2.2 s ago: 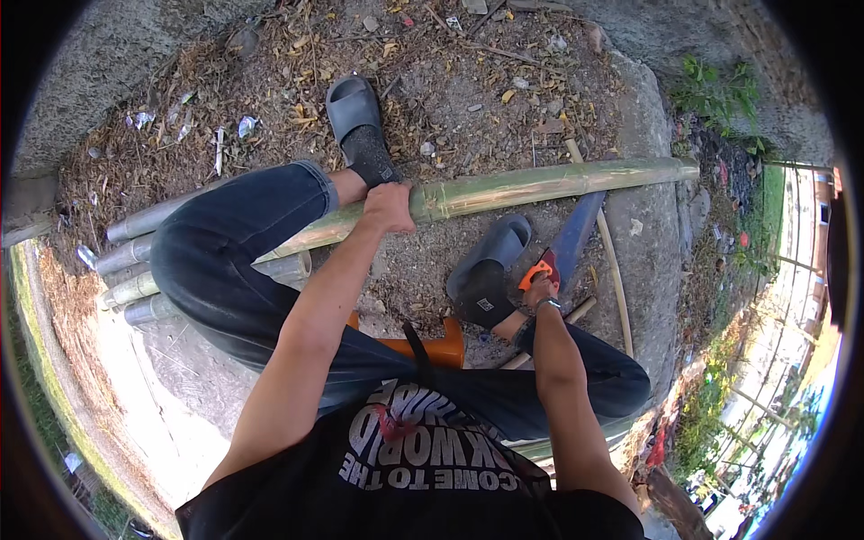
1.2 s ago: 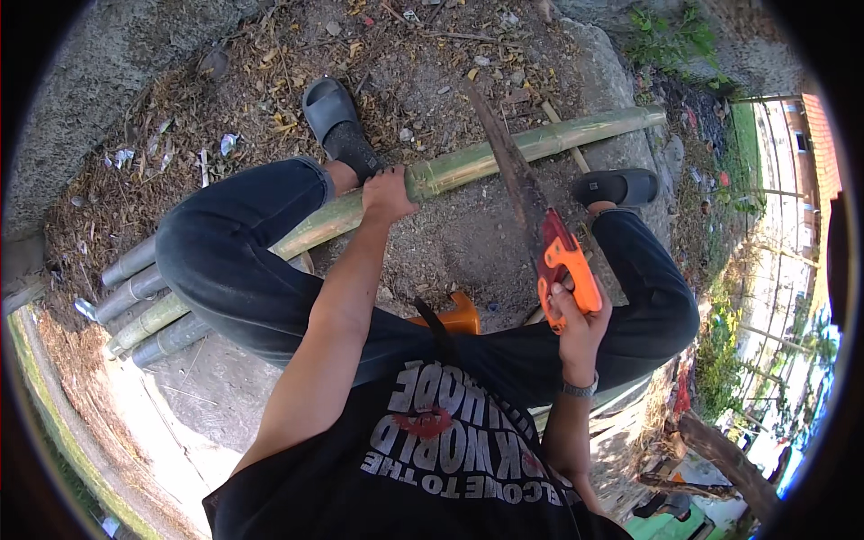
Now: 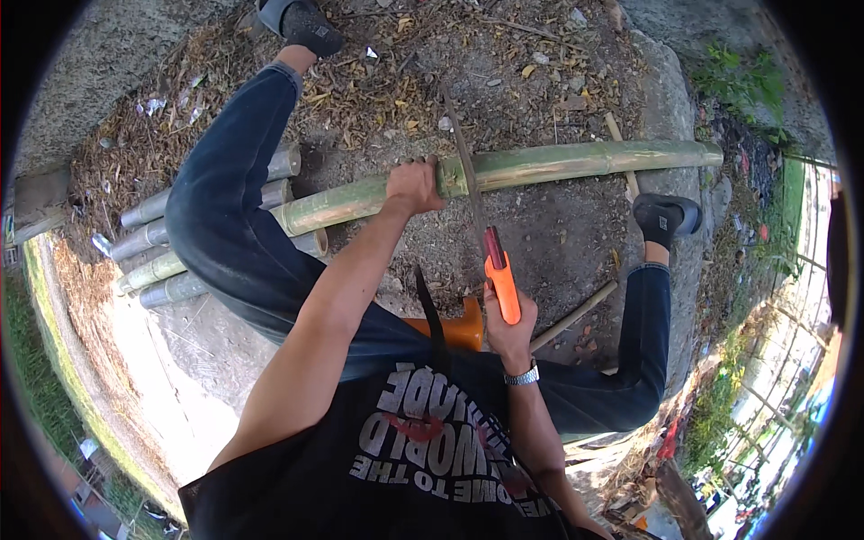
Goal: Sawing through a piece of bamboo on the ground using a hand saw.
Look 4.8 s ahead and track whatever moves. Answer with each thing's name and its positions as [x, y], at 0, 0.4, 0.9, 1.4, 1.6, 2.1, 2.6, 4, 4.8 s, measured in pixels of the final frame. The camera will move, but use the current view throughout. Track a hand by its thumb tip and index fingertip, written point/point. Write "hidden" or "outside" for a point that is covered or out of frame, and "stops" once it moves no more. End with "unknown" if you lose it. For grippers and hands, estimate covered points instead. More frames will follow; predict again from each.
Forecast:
hand saw with orange handle: [485, 227] [485, 279] [475, 192] [498, 196] [489, 211] [492, 305] [471, 185] [484, 305] [500, 238]
right hand: [488, 289]/[489, 288] [485, 339]/[487, 340] [485, 246]/[492, 238] [502, 257]/[505, 250] [496, 263]/[499, 257] [489, 368]/[494, 367] [472, 237]/[483, 240] [482, 375]/[491, 377] [507, 299]/[513, 293]

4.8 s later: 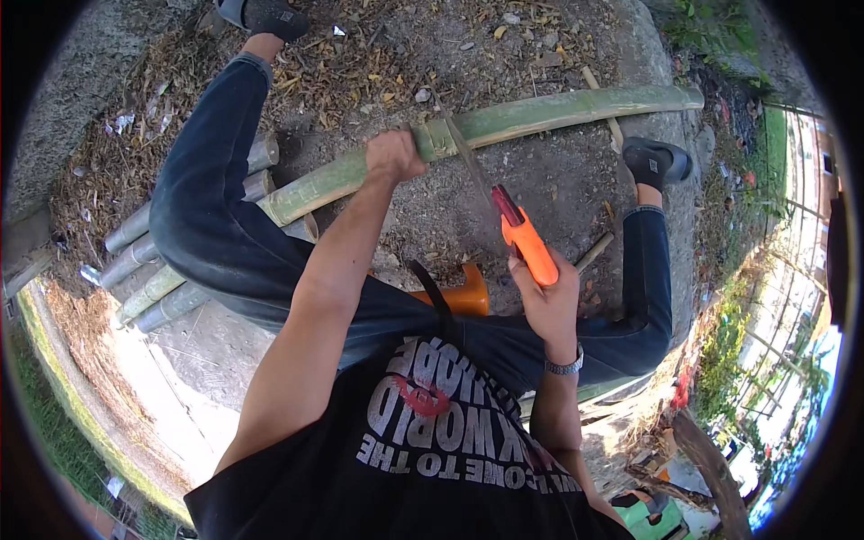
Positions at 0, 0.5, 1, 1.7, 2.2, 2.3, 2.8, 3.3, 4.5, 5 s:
hand saw with orange handle: [498, 194] [532, 121] [475, 189] [476, 148] [495, 160] [490, 174] [474, 194] [456, 193] [583, 167] [551, 163]
long green bamboo pole: [419, 143] [418, 139] [414, 140] [422, 144] [427, 149] [419, 151] [417, 150] [416, 138] [432, 163] [423, 142]
left hand: [423, 160]/[401, 135] [424, 164]/[402, 138] [416, 160]/[399, 137] [427, 174]/[407, 148] [434, 176]/[410, 131] [428, 172]/[406, 126] [421, 173]/[403, 142] [422, 160]/[397, 138] [437, 191]/[419, 157] [428, 165]/[406, 133]
right hand: [514, 257]/[519, 251] [542, 215]/[547, 208] [481, 250]/[487, 248] [487, 201]/[497, 202] [505, 236]/[505, 226] [496, 241]/[496, 232] [477, 262]/[481, 260] [448, 259]/[457, 249] [651, 236]/[647, 215] [569, 246]/[571, 238]

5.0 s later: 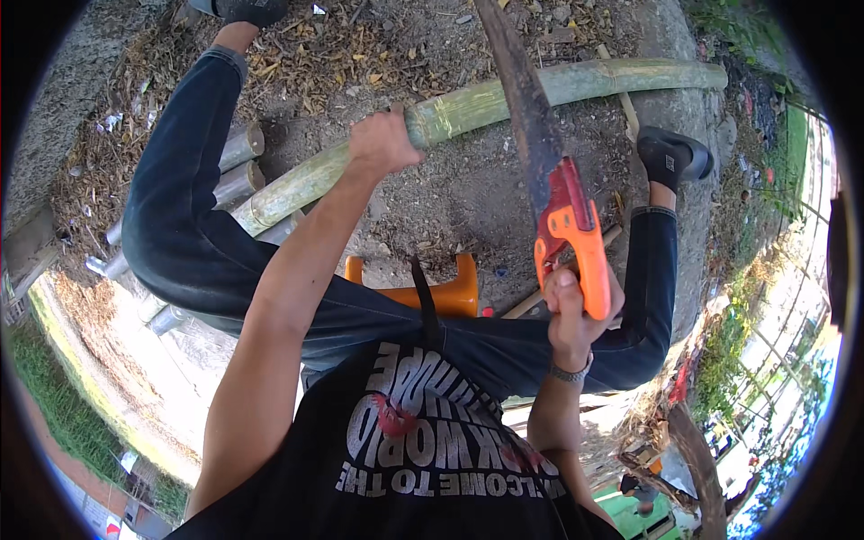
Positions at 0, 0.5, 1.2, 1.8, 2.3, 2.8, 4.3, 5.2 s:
hand saw with orange handle: [548, 169] [490, 189] [496, 163] [488, 188] [493, 254] [476, 132] [486, 248] [597, 202]
left hand: [418, 153]/[395, 118] [422, 147]/[401, 99] [408, 147]/[392, 116] [423, 149]/[396, 105] [415, 149]/[393, 110] [418, 158]/[396, 127] [412, 145]/[389, 115] [419, 160]/[393, 123]
right hand: [560, 268]/[563, 256] [502, 268]/[509, 270] [541, 212]/[538, 207] [501, 262]/[507, 263] [501, 331]/[508, 332] [516, 175]/[518, 177] [492, 327]/[496, 329] [643, 352]/[648, 344]

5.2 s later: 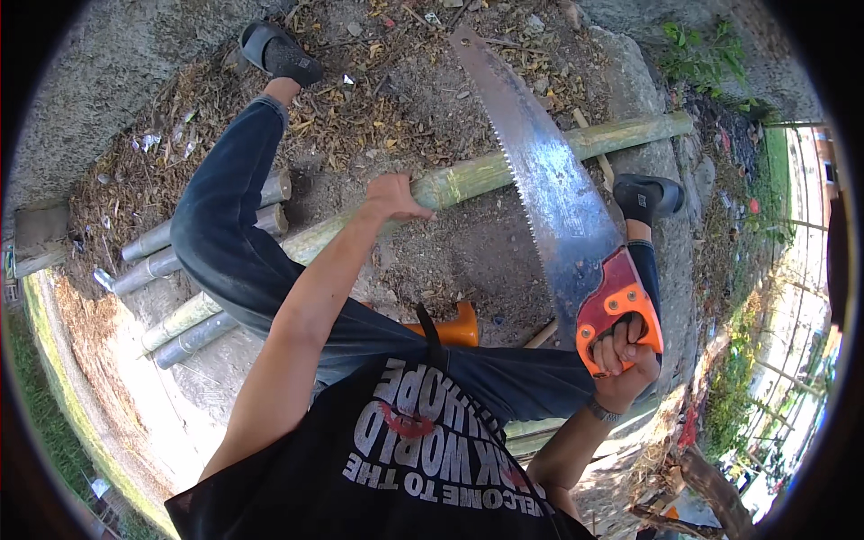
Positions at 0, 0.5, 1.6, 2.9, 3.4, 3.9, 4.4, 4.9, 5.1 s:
hand saw with orange handle: [570, 223] [548, 207] [528, 220] [488, 253] [483, 172] [479, 204] [471, 251] [459, 216] [469, 231]
long green bamboo pole: [420, 192] [419, 183] [413, 171] [399, 157] [416, 165] [407, 179] [409, 174] [413, 187] [425, 197]
left hand: [426, 214]/[404, 183] [419, 208]/[402, 180] [409, 191]/[394, 163] [406, 177]/[392, 153] [413, 182]/[399, 152] [403, 200]/[401, 166] [411, 193]/[399, 155] [416, 197]/[401, 166] [422, 214]/[407, 185]
right hand: [631, 344]/[634, 337] [600, 326]/[603, 317] [536, 297]/[532, 309] [504, 330]/[508, 321] [510, 248]/[513, 238] [503, 283]/[507, 278] [483, 327]/[488, 320] [471, 280]/[479, 264] [472, 307]/[480, 289]

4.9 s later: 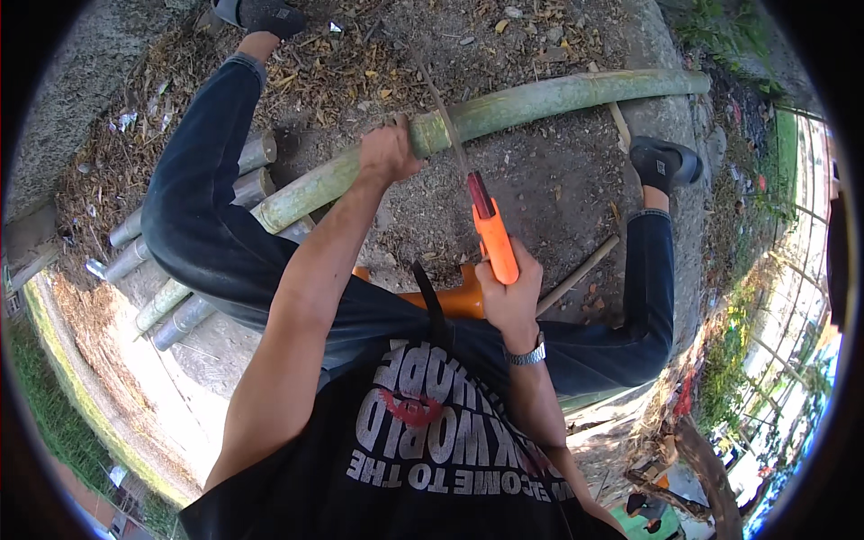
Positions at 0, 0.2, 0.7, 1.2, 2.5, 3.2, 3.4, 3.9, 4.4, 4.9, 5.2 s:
hand saw with orange handle: [471, 175] [483, 193] [566, 125] [508, 202] [471, 196] [679, 171] [673, 220] [587, 238] [498, 205] [496, 238] [499, 232]
long green bamboo pole: [416, 136] [428, 148] [426, 140] [424, 134] [405, 114] [424, 139] [421, 138] [416, 149] [408, 131] stops
left hand: [419, 148]/[401, 113] [425, 166]/[409, 134] [431, 162]/[409, 122] [423, 160]/[404, 118] [414, 137]/[393, 110] [423, 161]/[405, 119] [418, 166]/[402, 121] [410, 171]/[398, 143] [414, 160]/[400, 119] [413, 157]/[397, 124] [413, 159]/[398, 126]
right hand: [484, 250]/[493, 231] [484, 280]/[493, 260] [567, 245]/[575, 228] [511, 286]/[516, 280] [477, 279]/[484, 267] [668, 292]/[671, 285] [604, 286]/[610, 284] [535, 307]/[541, 301] [503, 287]/[515, 290] [505, 320]/[513, 323] [509, 320]/[515, 318]

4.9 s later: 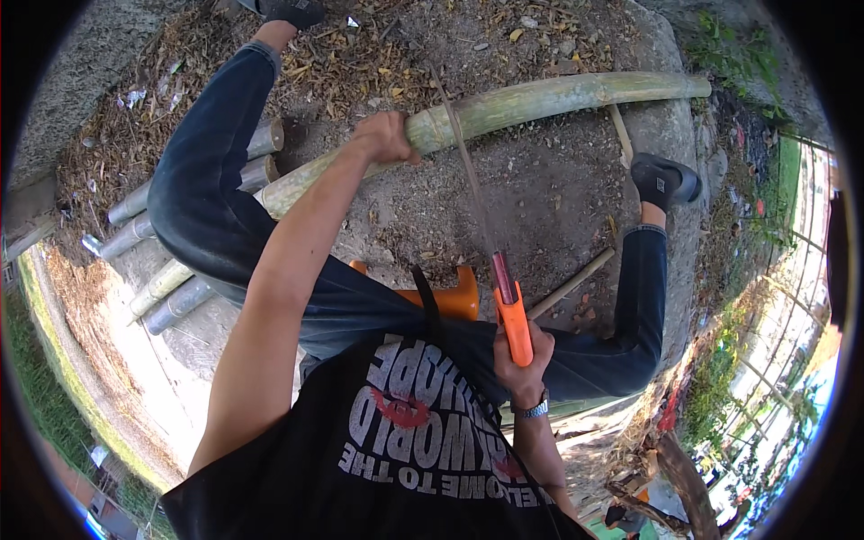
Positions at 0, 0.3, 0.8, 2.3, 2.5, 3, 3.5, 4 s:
hand saw with orange handle: [493, 243] [496, 237] [515, 226] [472, 108] [467, 118] [495, 198] [507, 181] [492, 159]
long green bamboo pole: [413, 134] [414, 137] [411, 137] [424, 147] stops
right hand: [497, 323]/[504, 326] [502, 322]/[507, 320] [537, 309]/[538, 300] [477, 163]/[478, 158] [475, 177]/[479, 173] [500, 281]/[501, 277] [536, 272]/[543, 261] [512, 228]/[515, 225]

